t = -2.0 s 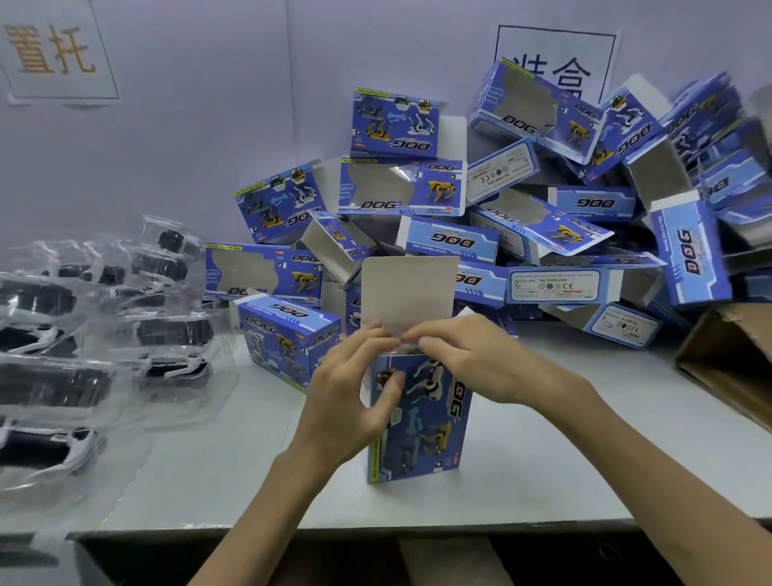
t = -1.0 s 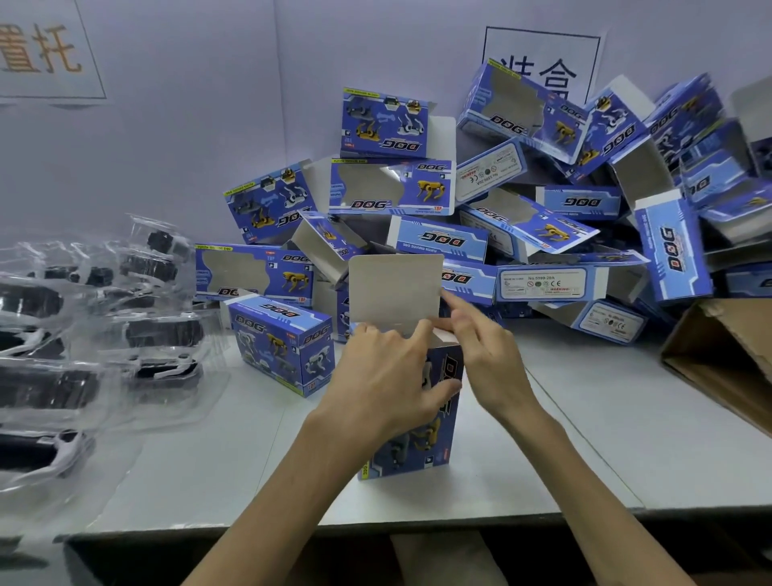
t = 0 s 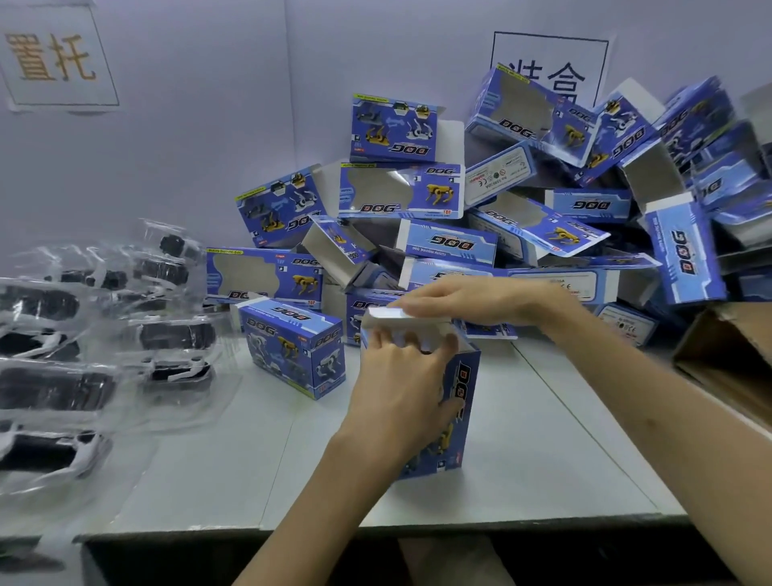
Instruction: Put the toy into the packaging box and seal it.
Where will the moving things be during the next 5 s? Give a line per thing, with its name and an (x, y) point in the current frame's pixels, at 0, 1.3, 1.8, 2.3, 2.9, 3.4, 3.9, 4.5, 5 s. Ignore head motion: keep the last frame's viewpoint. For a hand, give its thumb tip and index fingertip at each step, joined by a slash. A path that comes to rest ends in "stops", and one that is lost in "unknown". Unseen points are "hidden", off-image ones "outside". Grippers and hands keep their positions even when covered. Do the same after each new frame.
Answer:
left hand: (460, 383)/(455, 325) (426, 409)/(431, 392) (432, 385)/(432, 352) (441, 378)/(444, 351) (450, 368)/(457, 349) (422, 364)/(423, 337) (439, 367)/(446, 357) (444, 364)/(457, 355) (421, 363)/(425, 338)
right hand: (398, 304)/(389, 324) (430, 360)/(386, 333) (458, 354)/(447, 343) (464, 352)/(444, 336) (458, 348)/(442, 332) (458, 369)/(457, 352) (458, 349)/(453, 346) (453, 346)/(449, 345) (452, 369)/(455, 363)

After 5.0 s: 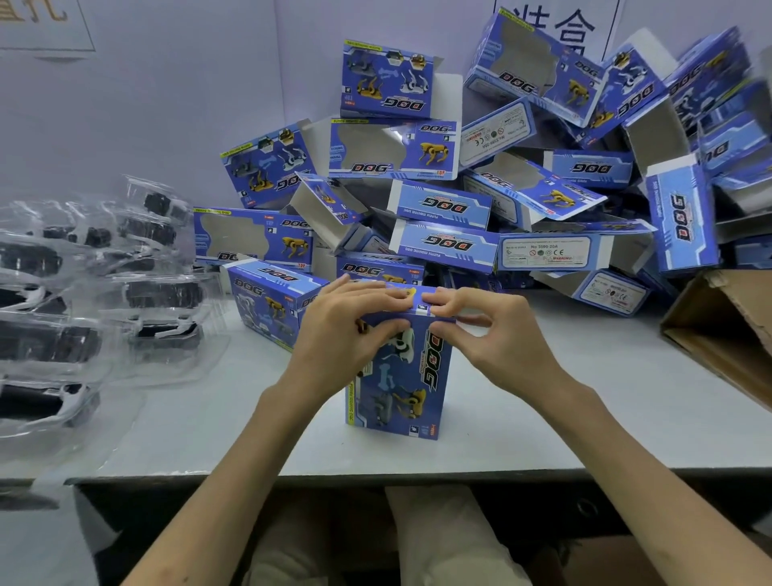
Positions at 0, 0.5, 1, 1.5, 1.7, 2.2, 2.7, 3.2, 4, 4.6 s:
blue DOG toy box: (399, 366) (397, 365) (398, 363) (400, 362) (402, 361) (462, 347) outside hidden hidden hidden
blue DOG toy box: (275, 303) (275, 303) (275, 303) (275, 303) (275, 303) (275, 303) (275, 303) (275, 303) (299, 287) (293, 284)
left hand: (402, 320)/(407, 295) (386, 321)/(398, 287) (362, 310)/(364, 294) (369, 309)/(369, 298) (378, 317)/(366, 282) (454, 410)/(469, 330) (450, 417)/(454, 366) (447, 438)/(452, 435) (254, 323)/(243, 326) (308, 308)/(263, 287)
right hand: (433, 326)/(436, 320) (424, 324)/(416, 299) (429, 320)/(420, 297) (431, 320)/(424, 296) (434, 320)/(425, 299) (528, 332)/(498, 346) (750, 295)/(752, 294) (483, 321)/(473, 307) (316, 276)/(333, 262) (302, 224)/(317, 227)

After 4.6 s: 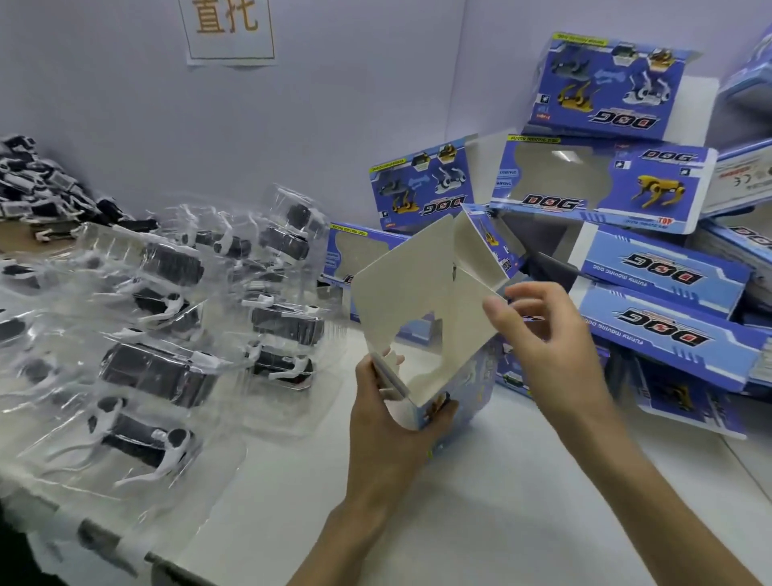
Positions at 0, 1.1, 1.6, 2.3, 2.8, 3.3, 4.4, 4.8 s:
blue DOG toy box: (437, 356) (452, 346) (464, 364) (482, 392) (562, 483) (586, 516) (610, 557) outside
robot dog toy in clear plastic tray: (286, 324) (286, 324) (286, 317) outside outside outside outside (657, 514)
left hand: (456, 406)/(399, 356) (420, 350)/(400, 316) unknown
right hand: (481, 297)/(494, 297) (407, 352)/(384, 353) (275, 333)/(310, 303) outside unknown

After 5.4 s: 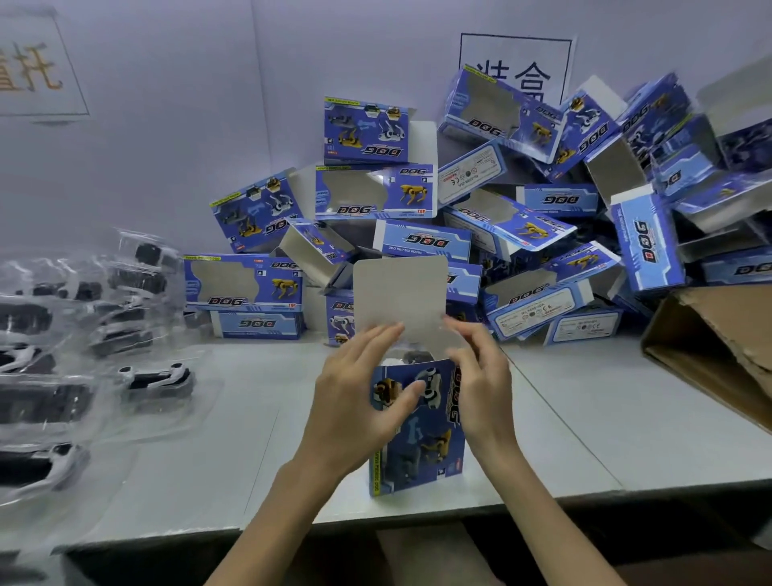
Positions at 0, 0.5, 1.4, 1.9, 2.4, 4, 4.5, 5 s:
blue DOG toy box: (416, 417) (419, 418) (414, 381) (413, 344) (416, 334) hidden hidden (407, 335)
left hand: (426, 380)/(404, 323) (467, 371)/(433, 332) (428, 380)/(434, 329) (429, 353)/(433, 308) (425, 379)/(430, 321) unknown
right hand: (451, 346)/(439, 321) (446, 340)/(440, 308) (438, 238)/(420, 240) (404, 249)/(384, 236) (391, 230)/(383, 248) unknown

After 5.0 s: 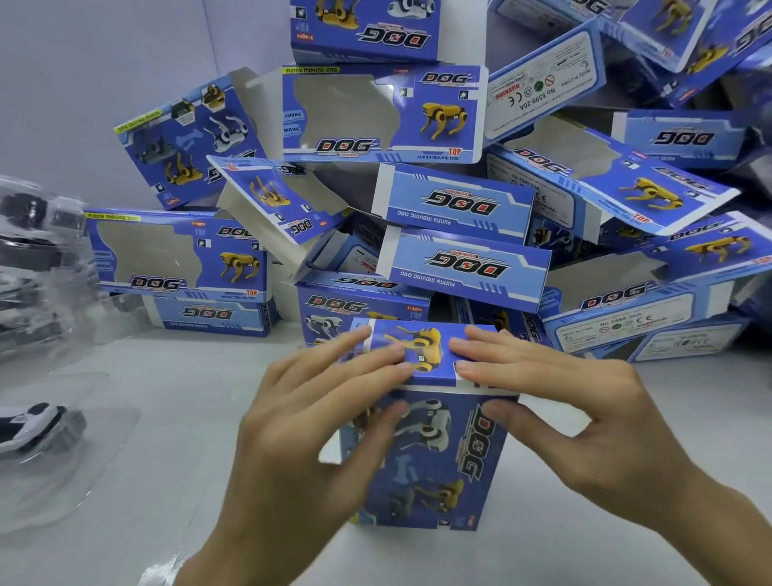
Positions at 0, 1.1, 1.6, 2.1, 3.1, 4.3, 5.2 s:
blue DOG toy box: (425, 429) hidden hidden outside hidden hidden hidden
blue DOG toy box: (464, 268) (464, 268) (464, 268) (464, 268) (530, 282) outside outside

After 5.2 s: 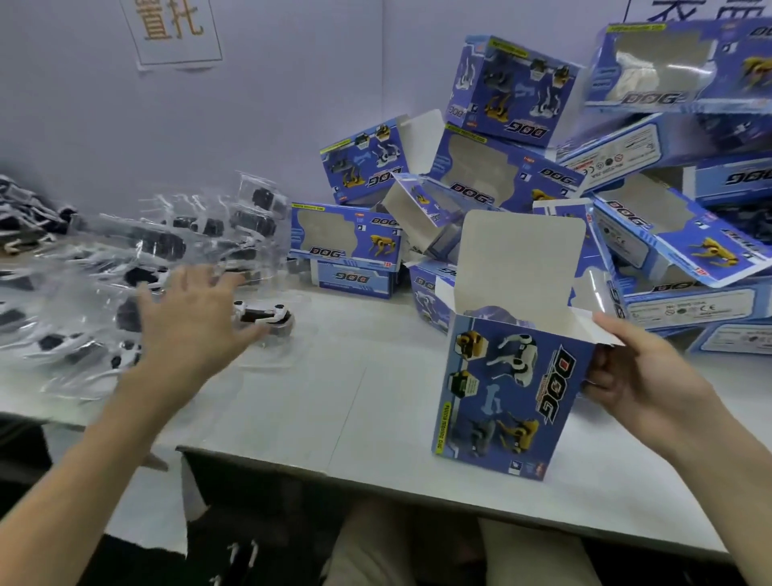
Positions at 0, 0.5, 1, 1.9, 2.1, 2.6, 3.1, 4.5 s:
blue DOG toy box: (513, 387) (535, 375) (668, 320) (387, 366) (389, 362) (447, 382) (396, 409) (522, 433)
robot dog toy in clear plastic tray: (135, 317) (226, 305) (518, 429) (549, 430) (603, 431) (683, 420) (578, 448) hidden
left hand: (273, 321)/(239, 277) (278, 313)/(256, 293) (570, 504)/(541, 408) (415, 388)/(340, 322) (409, 399)/(347, 325) (477, 440)/(432, 337) (475, 461)/(464, 363) (542, 409)/(544, 352)
right hand: (587, 315)/(580, 331) (624, 301)/(615, 323) outside (547, 487)/(580, 425) (618, 457)/(645, 429) outside (651, 429)/(642, 363) (606, 332)/(648, 294)

